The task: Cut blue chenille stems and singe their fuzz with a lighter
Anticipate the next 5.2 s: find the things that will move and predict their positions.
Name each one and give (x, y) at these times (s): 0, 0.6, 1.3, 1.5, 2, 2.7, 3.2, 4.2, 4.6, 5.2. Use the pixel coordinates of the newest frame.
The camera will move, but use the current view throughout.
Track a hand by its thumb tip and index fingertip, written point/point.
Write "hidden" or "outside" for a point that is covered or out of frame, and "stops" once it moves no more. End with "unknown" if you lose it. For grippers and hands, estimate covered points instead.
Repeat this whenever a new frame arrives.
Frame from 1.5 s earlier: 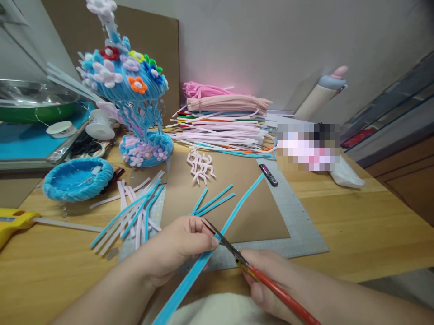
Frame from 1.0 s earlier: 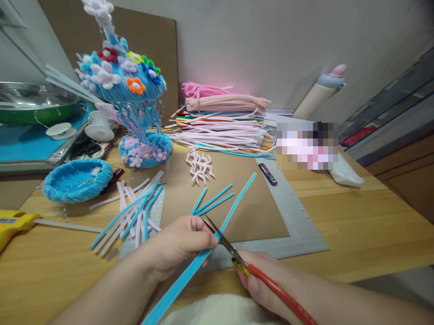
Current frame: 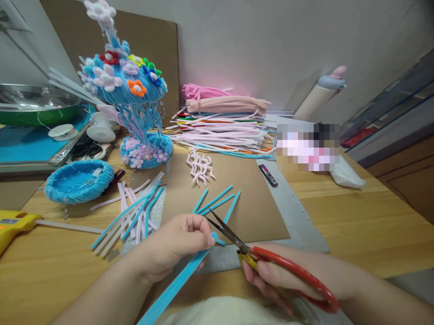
red and yellow handled scissors: (264, 259) (289, 215) (298, 207) stops
bunch of blue chenille stems: (179, 282) (165, 256) (197, 231) (199, 219) (207, 223) (220, 230) (221, 237) (232, 204) (232, 203) (262, 168)
short blue chenille stem: (232, 208) (232, 208) (238, 191) (244, 181) (215, 201) hidden hidden hidden hidden hidden
left hand: (215, 241)/(206, 241) (190, 205)/(181, 212) (187, 189)/(182, 195) (190, 189)/(183, 195) (196, 191)/(188, 195) (208, 201)/(201, 199) (208, 201)/(205, 199) (237, 249)/(241, 233) (237, 253)/(239, 234) (167, 211)/(164, 196)
right hand: (260, 271)/(259, 283) (280, 231)/(263, 224) (245, 185)/(241, 188) (246, 179)/(244, 184) (208, 212)/(206, 209) (215, 209)/(212, 225) (211, 217)/(214, 233) (229, 185)/(229, 188) (229, 185)/(227, 188) (264, 157)/(260, 160)

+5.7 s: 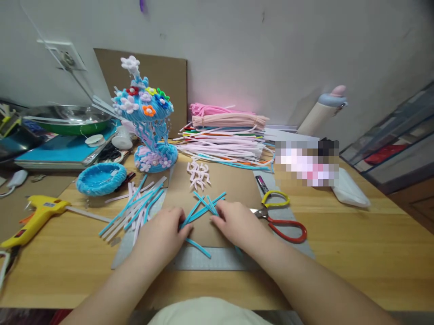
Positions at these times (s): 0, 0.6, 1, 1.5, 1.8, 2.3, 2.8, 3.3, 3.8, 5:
bunch of blue chenille stems: (214, 211) (237, 196) (239, 191) (214, 208) (216, 205) (234, 186) (237, 187) (229, 196) stops
short blue chenille stem: (190, 216) (193, 248) hidden hidden hidden hidden hidden hidden hidden hidden
short blue chenille stem: (203, 209) (203, 209) (212, 201) hidden hidden hidden hidden hidden hidden hidden
short blue chenille stem: (203, 213) (203, 213) (212, 205) hidden hidden hidden hidden hidden hidden hidden
left hand: (187, 223)/(184, 226) (184, 242)/(187, 247) (208, 214)/(204, 212) (216, 195)/(214, 202) (217, 198)/(216, 199) (194, 185)/(196, 185) (224, 211)/(222, 206) (219, 206)/(221, 224) (219, 211)/(220, 221) (219, 206)/(218, 210)
right hand: (214, 216)/(219, 219) (232, 186)/(237, 193) (234, 183)/(240, 187) (214, 197)/(215, 202) (208, 206)/(209, 205) (220, 189)/(216, 189) (227, 182)/(229, 181) (221, 190)/(222, 190) stops

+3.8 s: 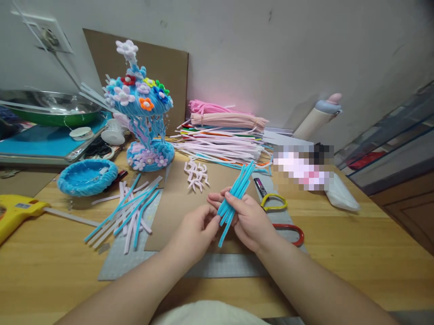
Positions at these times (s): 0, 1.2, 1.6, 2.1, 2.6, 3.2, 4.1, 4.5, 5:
left hand: (220, 216)/(221, 226) (221, 210)/(219, 214) (222, 211)/(216, 219) (228, 224)/(227, 209) (226, 226)/(229, 223) (223, 221)/(213, 213) (224, 223)/(220, 206) stops
right hand: (224, 192)/(226, 192) (226, 192)/(227, 193) (229, 190)/(230, 190) (234, 186)/(233, 186) (229, 190)/(229, 190) (224, 194)/(224, 194) stops

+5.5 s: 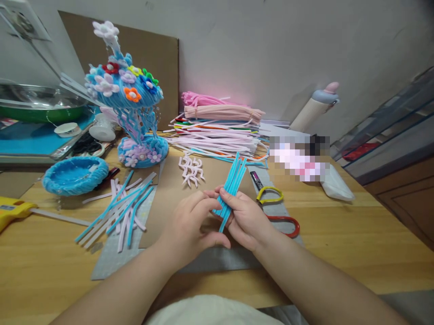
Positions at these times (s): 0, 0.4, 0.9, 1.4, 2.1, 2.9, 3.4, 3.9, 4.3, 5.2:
bunch of blue chenille stems: (231, 190) (223, 193) (204, 194) (203, 198) (204, 200) (198, 205) (202, 208) (202, 203) (209, 210) (205, 197)
left hand: (231, 247)/(223, 211) (229, 237)/(217, 200) (216, 211)/(214, 196) (208, 205)/(209, 213) (207, 208)/(210, 213) (201, 205)/(205, 221) (202, 211)/(220, 199) (197, 201)/(212, 208) (204, 211)/(212, 223) (208, 201)/(218, 202)
right hand: (219, 188)/(219, 189) (211, 199)/(209, 198) (199, 213)/(191, 216) (197, 217)/(186, 215) (201, 217)/(195, 222) (197, 222)/(187, 224) (196, 222)/(190, 227) (197, 223)/(194, 228) (199, 224)/(198, 232) (199, 219)/(187, 209)

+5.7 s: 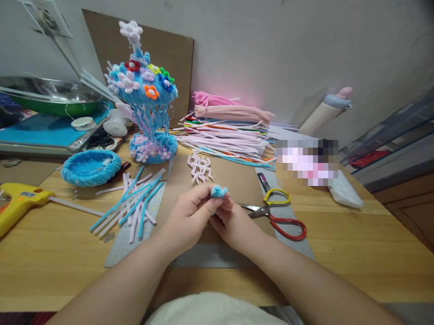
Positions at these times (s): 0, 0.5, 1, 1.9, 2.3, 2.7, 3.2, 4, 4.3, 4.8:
left hand: (223, 199)/(231, 198) (224, 200)/(230, 198) (216, 207)/(223, 211) (214, 207)/(216, 215) (215, 207)/(219, 213) (215, 207)/(221, 212) (215, 207)/(221, 213) (214, 205)/(217, 213) stops
right hand: (210, 215)/(203, 212) (212, 214)/(206, 216) (215, 215)/(209, 220) (216, 215)/(212, 218) (215, 217)/(208, 216) (210, 217)/(206, 215) (213, 217)/(207, 215) (209, 216)/(207, 215) (210, 217)/(206, 219) (212, 219)/(205, 220)

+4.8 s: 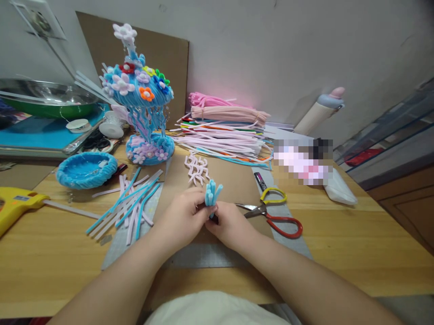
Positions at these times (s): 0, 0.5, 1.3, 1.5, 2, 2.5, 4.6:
bunch of blue chenille stems: (212, 196) (214, 197) (216, 200) (218, 201) (220, 208) (186, 239) (189, 248)
left hand: (212, 207)/(214, 215) (216, 205)/(219, 214) (218, 200)/(230, 194) (219, 204)/(231, 195) (221, 208)/(233, 206) (215, 210)/(218, 223) (214, 233)/(213, 250)
right hand: (209, 219)/(203, 220) (208, 218)/(203, 219) (209, 218)/(204, 225) (209, 219)/(204, 225) (206, 218)/(199, 218) (239, 222)/(225, 206) unknown

